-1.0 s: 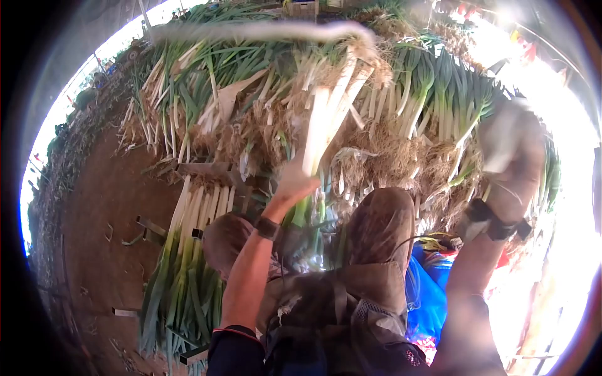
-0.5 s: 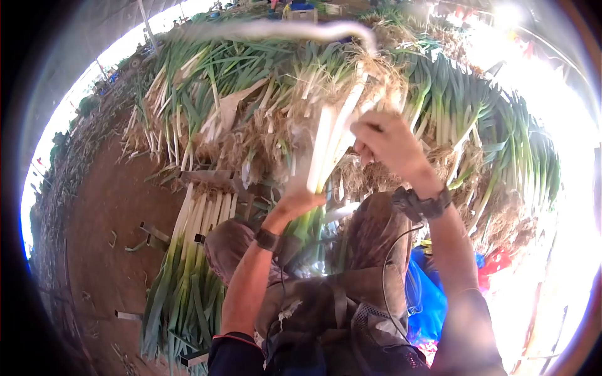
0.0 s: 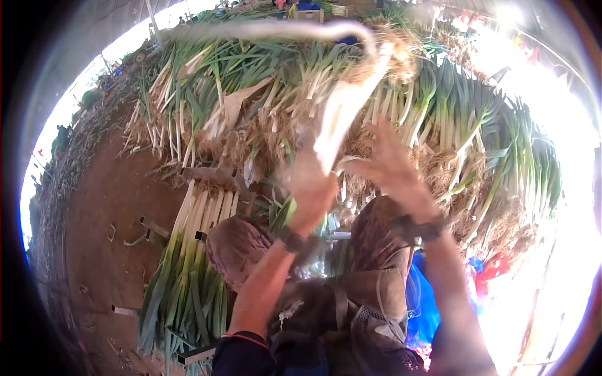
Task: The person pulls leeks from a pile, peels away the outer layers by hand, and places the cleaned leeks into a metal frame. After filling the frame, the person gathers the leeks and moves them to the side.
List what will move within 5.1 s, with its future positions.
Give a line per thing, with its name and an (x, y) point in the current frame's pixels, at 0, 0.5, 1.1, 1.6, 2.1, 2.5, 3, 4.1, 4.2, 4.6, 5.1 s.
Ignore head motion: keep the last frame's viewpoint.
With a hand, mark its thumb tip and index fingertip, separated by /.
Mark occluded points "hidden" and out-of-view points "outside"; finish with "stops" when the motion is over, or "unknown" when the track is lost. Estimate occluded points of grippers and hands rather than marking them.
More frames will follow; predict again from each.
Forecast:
bunch of peeled leeks: (328, 150) (354, 177) (342, 173) (340, 183) (343, 185) (336, 195) (332, 176) (83, 203) (92, 239) (193, 256) (201, 244)
left hand: (332, 164)/(311, 142) (360, 191)/(355, 173) (350, 184)/(345, 161) (336, 180)/(327, 166) (328, 187)/(332, 187) (323, 169)/(322, 153) (346, 151)/(311, 90) (86, 213)/(68, 182) (94, 246)/(81, 221) (199, 257)/(183, 240) (213, 260)/(204, 238)
right hand: (349, 152)/(365, 118) (367, 122)/(355, 123) (348, 143)/(341, 154) (337, 145)/(338, 132) (358, 137)/(354, 137) (358, 146)/(342, 129) (321, 130)/(314, 126) (168, 108)/(165, 91) (191, 129)/(184, 126) (267, 204)/(268, 203) (219, 227)/(209, 218)

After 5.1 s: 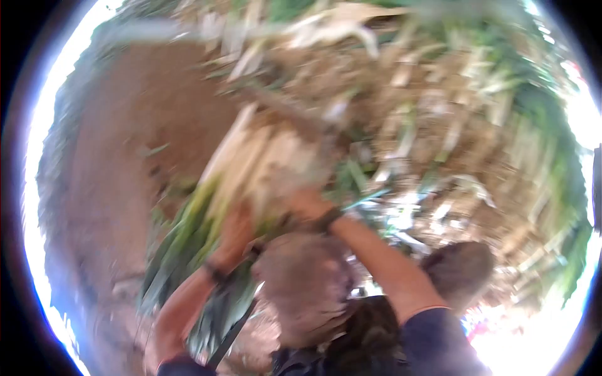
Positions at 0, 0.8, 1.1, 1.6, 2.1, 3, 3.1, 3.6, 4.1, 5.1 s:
bunch of peeled leeks: (240, 193) (250, 207) (256, 195) stops
leek with roots: hidden (531, 143) (531, 143) (531, 143) (525, 133) (516, 121) (515, 119) (505, 116) (503, 116) (518, 137)
leek with roots: hidden hidden hidden (549, 100) (549, 100) (490, 75) (514, 78) (532, 119) (532, 119) (547, 133)
leek with roots: hidden hidden hidden hidden hidden hidden hidden (516, 85) (504, 84) (538, 141)
left hand: (254, 231)/(251, 202) (269, 280)/(263, 234) (483, 226)/(474, 194) (477, 99)/(473, 94) (531, 146)/(522, 140) (471, 95)/(461, 80) (500, 100)/(485, 93) (518, 113)/(499, 108) (502, 114)/(496, 108) (504, 115)/(499, 119)
right hand: (277, 194)/(265, 177) (417, 178)/(398, 149) (494, 165)/(491, 142) (526, 155)/(525, 147) (528, 140)/(518, 137) (525, 134)/(515, 129) (524, 134)/(513, 128) (505, 135)/(496, 132) (505, 141)/(499, 137) (525, 146)/(516, 131)

